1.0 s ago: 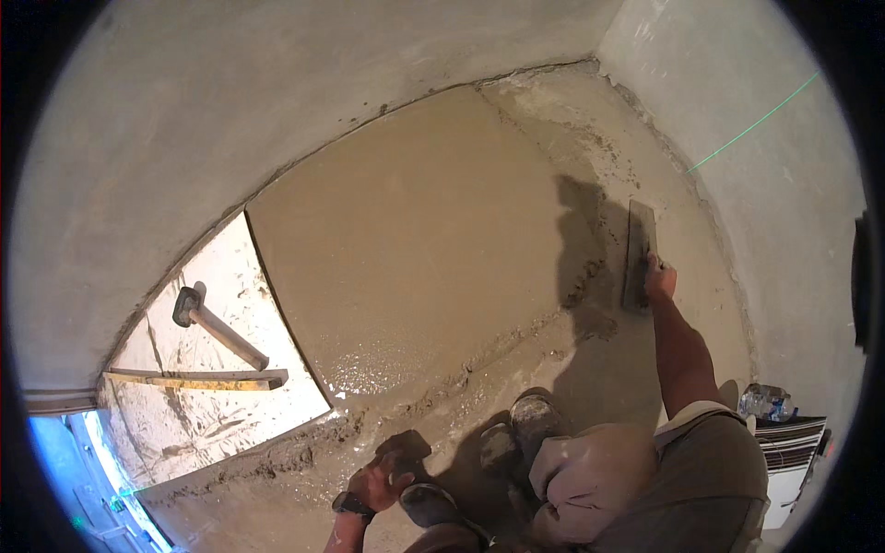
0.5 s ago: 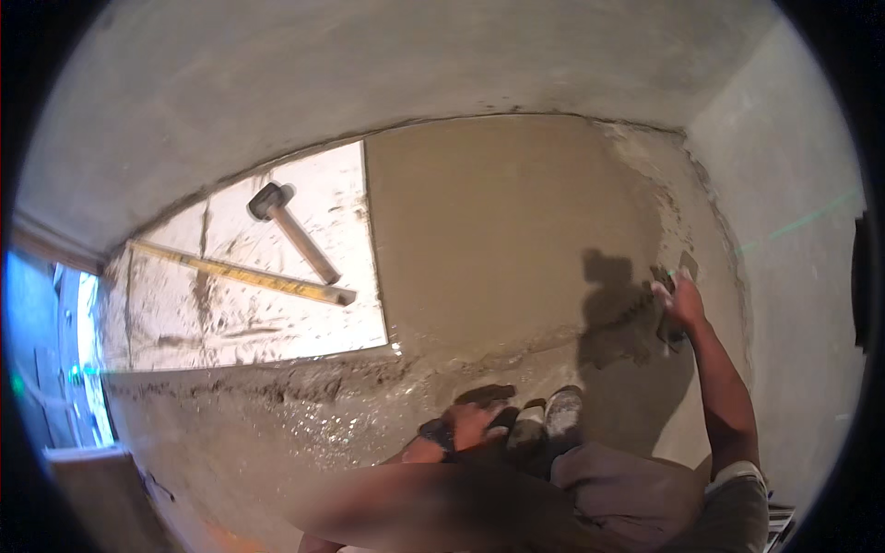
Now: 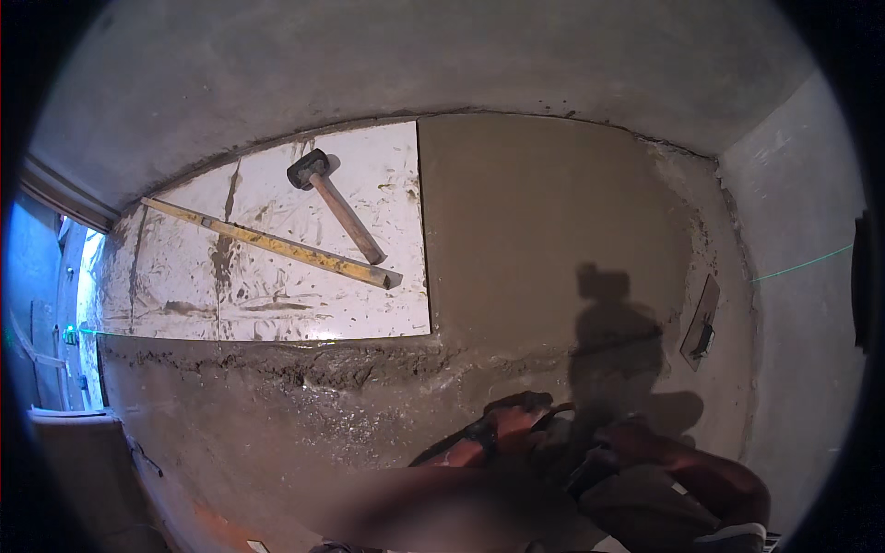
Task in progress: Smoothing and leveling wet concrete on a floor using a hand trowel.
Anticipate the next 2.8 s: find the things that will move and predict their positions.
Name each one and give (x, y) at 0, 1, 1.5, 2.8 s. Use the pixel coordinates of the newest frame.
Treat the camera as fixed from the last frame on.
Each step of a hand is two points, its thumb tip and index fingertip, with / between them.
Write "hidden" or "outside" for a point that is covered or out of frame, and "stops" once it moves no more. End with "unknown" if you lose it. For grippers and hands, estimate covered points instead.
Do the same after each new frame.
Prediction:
round-bladed trowel with wooden handle: hidden (626, 414) (685, 389) (685, 389)
left hand: (541, 435)/(545, 403) (564, 405)/(561, 380) (640, 433)/(641, 409) (616, 487)/(619, 463)
right hand: (585, 457)/(589, 443) (621, 417)/(609, 427) (742, 438)/(751, 433) outside/(644, 547)

